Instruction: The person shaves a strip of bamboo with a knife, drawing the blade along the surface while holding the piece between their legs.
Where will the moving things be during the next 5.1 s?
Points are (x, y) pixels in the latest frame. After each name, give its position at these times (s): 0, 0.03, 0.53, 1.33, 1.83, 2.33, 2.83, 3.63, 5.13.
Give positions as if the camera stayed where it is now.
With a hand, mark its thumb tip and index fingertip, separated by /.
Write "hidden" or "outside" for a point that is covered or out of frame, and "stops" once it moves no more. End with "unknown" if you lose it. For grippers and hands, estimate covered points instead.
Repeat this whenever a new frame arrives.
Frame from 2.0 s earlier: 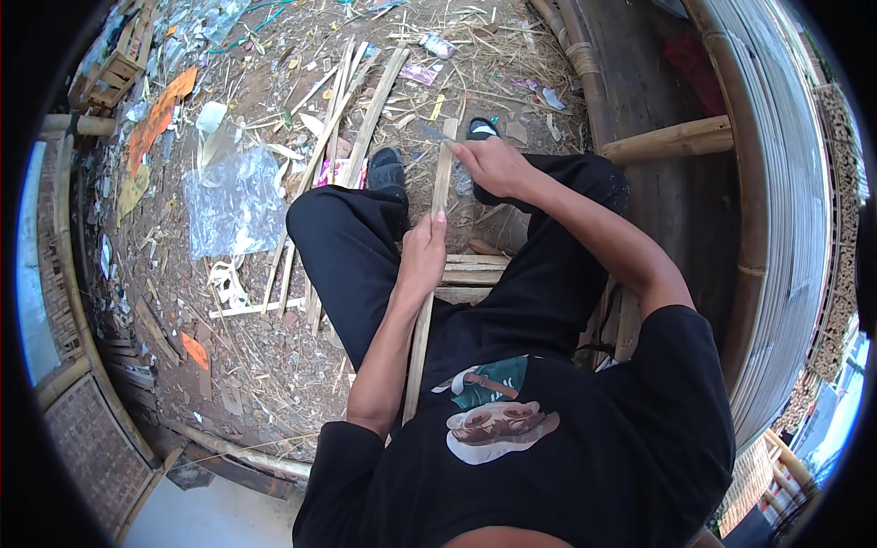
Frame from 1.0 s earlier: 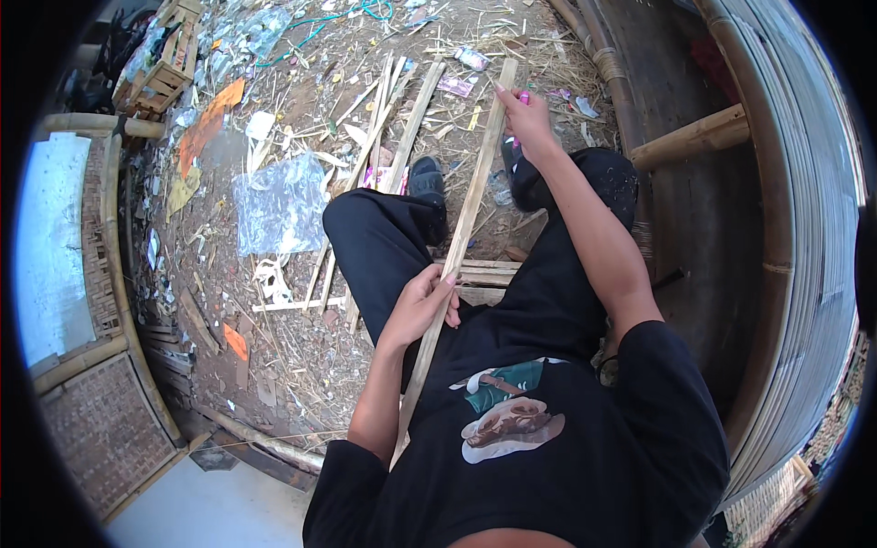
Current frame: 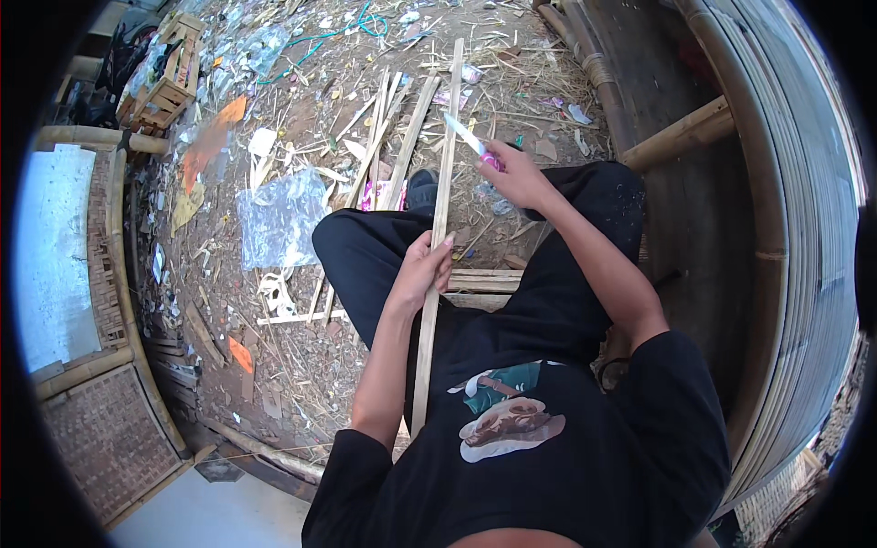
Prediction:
long bamboo strip: (440, 230) (442, 229) (465, 234) (469, 238) (470, 238) (475, 240) (484, 241) (474, 239) (471, 236)
knife with pink handle: (476, 144) (473, 156) (467, 219) (480, 227) (476, 215) (484, 222) (495, 218) (513, 153) (478, 229)
left hand: (450, 233)/(450, 245) (452, 228)/(451, 240) (474, 234)/(466, 235) (476, 240)/(468, 235) (474, 243)/(464, 234) (477, 246)/(466, 243) (481, 252)/(473, 242) (482, 246)/(469, 241) (482, 244)/(472, 241)
right hand: (480, 161)/(492, 168) (475, 170)/(486, 174) (486, 222)/(494, 219) (498, 237)/(505, 231) (500, 226)/(508, 216) (507, 230)/(511, 224) (519, 231)/(524, 224) (532, 168)/(538, 162) (487, 232)/(499, 231)

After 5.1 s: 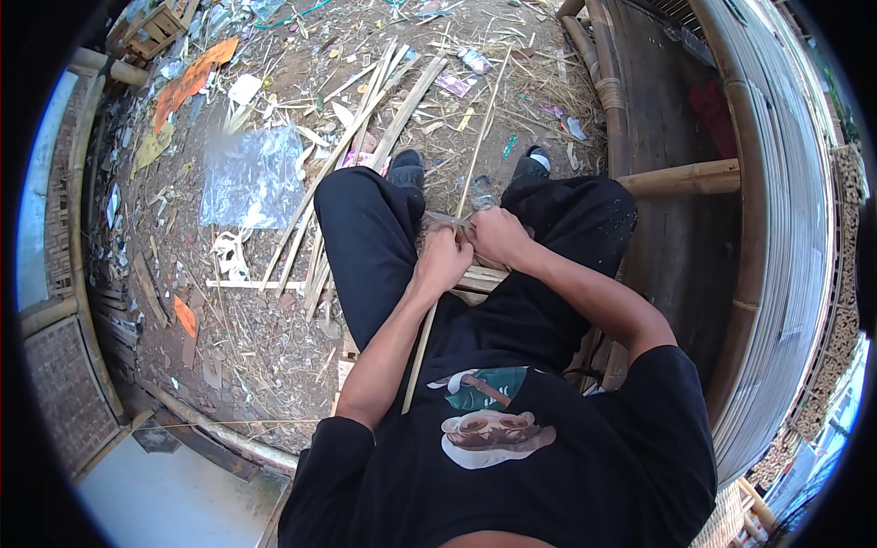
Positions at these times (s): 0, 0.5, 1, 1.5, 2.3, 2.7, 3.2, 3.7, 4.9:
knife with pink handle: (460, 223) (460, 235) (460, 223) (459, 227) (461, 217) (453, 222) (469, 196) (473, 184) (475, 181)
left hand: (465, 240)/(455, 235) (459, 248)/(459, 247) (454, 246)/(452, 242) (452, 252)/(450, 245) (452, 256)/(450, 249) (451, 257)/(449, 251) (452, 265)/(449, 260) (452, 271)/(449, 266) (464, 211)/(462, 216)
right hand: (470, 228)/(481, 229) (472, 240)/(479, 239) (470, 233)/(477, 230) (470, 237)/(478, 234) (469, 236)/(476, 229) (465, 239)/(472, 237) (475, 210)/(482, 208) (485, 199)/(490, 194) (480, 197)/(490, 200)

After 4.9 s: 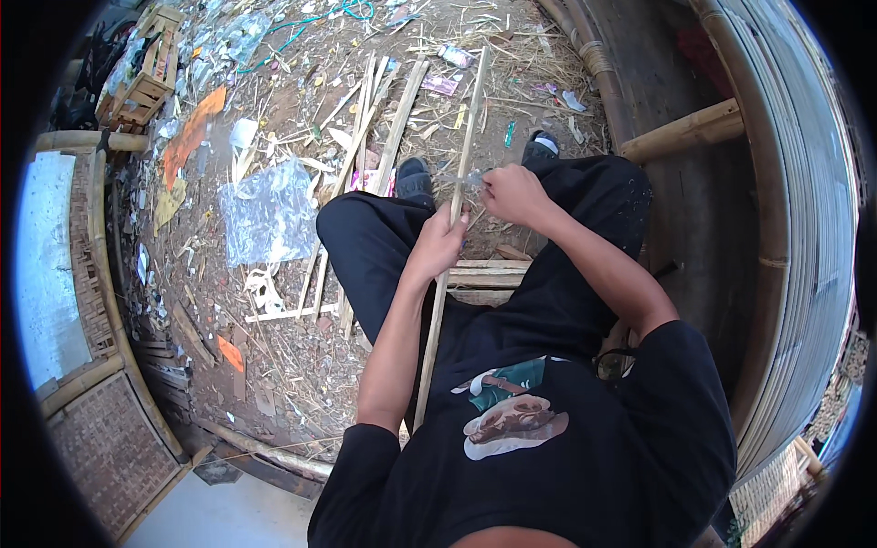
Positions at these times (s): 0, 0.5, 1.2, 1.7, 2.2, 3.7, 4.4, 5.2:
long bamboo strip: (452, 226) (451, 242) (455, 240) (457, 242) (455, 237) (453, 235) (463, 244) (465, 247)
knife with pink handle: (473, 179) (463, 201) (471, 175) (469, 200) (469, 195) (464, 184) (460, 251) (469, 201)
left hand: (467, 212)/(467, 216) (460, 222)/(453, 224) (461, 230)/(454, 232) (462, 227)/(456, 229) (461, 231)/(456, 232) (459, 228)/(459, 221) (468, 260)/(467, 250) (467, 255)/(467, 242)
right hand: (481, 194)/(492, 194) (469, 211)/(475, 203) (480, 200)/(486, 195) (480, 207)/(486, 201) (477, 211)/(483, 204) (463, 179)/(489, 200) (459, 244)/(488, 259) (463, 194)/(491, 212)

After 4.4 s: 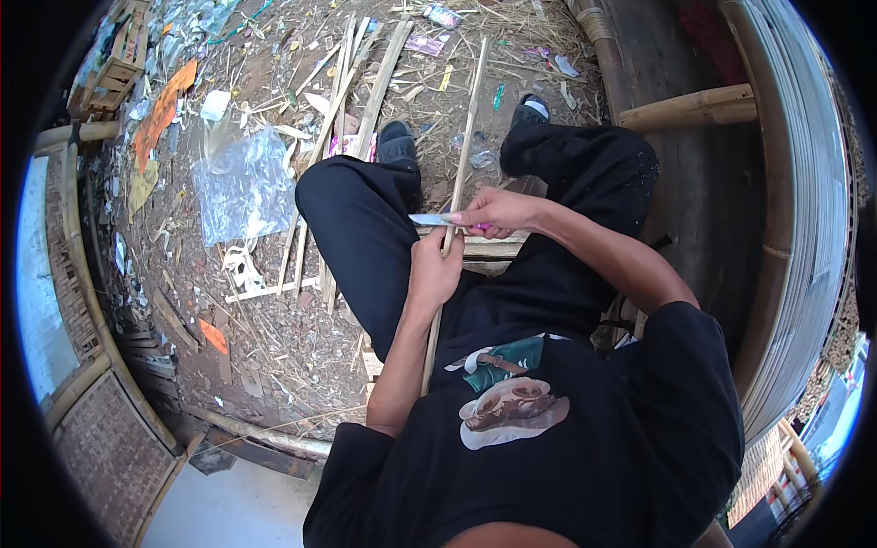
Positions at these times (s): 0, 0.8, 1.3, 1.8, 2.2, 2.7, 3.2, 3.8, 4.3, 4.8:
knife with pink handle: (451, 221) (461, 167) (461, 157) (463, 154) (464, 150) (452, 170) (455, 178) (456, 149) (458, 152) (465, 133)
left hand: (459, 230)/(458, 219) (459, 224)/(458, 210) (458, 221)/(458, 215) (456, 223)/(454, 207) (457, 224)/(455, 203) (461, 218)/(459, 199) (457, 217)/(454, 199) (457, 221)/(454, 205) (458, 223)/(455, 205) (461, 216)/(460, 209)
right hand: (450, 213)/(481, 229) (455, 159)/(485, 179) (457, 150)/(488, 173) (456, 148)/(485, 172) (462, 145)/(479, 178) (475, 179)/(456, 161) (476, 184)/(453, 169) (476, 158)/(455, 140) (478, 153)/(459, 135) (483, 139)/(470, 123)

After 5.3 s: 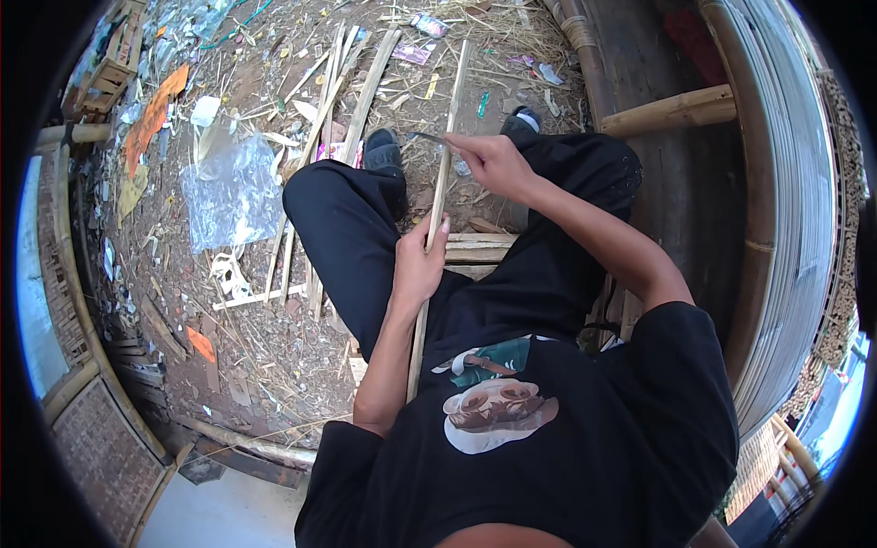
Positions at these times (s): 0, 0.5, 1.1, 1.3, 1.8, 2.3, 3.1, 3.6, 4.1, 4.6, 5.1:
knife with pink handle: (447, 141) (454, 128) (435, 174) (443, 151) (444, 163) (439, 177) (459, 131) (464, 118) (453, 151) (440, 169) (435, 177)
right hand: (462, 147)/(447, 132) (467, 144)/(450, 128) (457, 181)/(432, 162) (461, 166)/(438, 146) (462, 179)/(438, 167) (461, 184)/(438, 170) (471, 137)/(454, 119) (476, 125)/(461, 106) (472, 149)/(449, 130) (465, 168)/(438, 152) (455, 184)/(430, 172)

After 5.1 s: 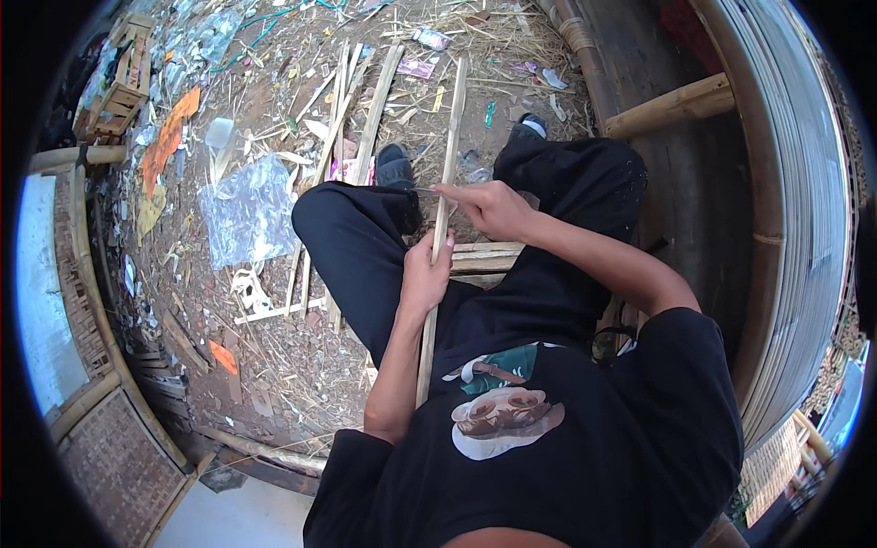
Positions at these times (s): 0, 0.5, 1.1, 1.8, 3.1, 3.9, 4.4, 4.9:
knife with pink handle: (441, 190) (443, 195) (445, 210) (457, 150) (452, 181) (499, 130) (465, 157) (464, 164)
right hand: (462, 196)/(436, 185) (466, 209)/(437, 188) (473, 191)/(450, 171) (477, 168)/(452, 147) (474, 188)/(449, 172) (498, 128)/(493, 140) (465, 156)/(476, 159) (467, 164)/(479, 175)

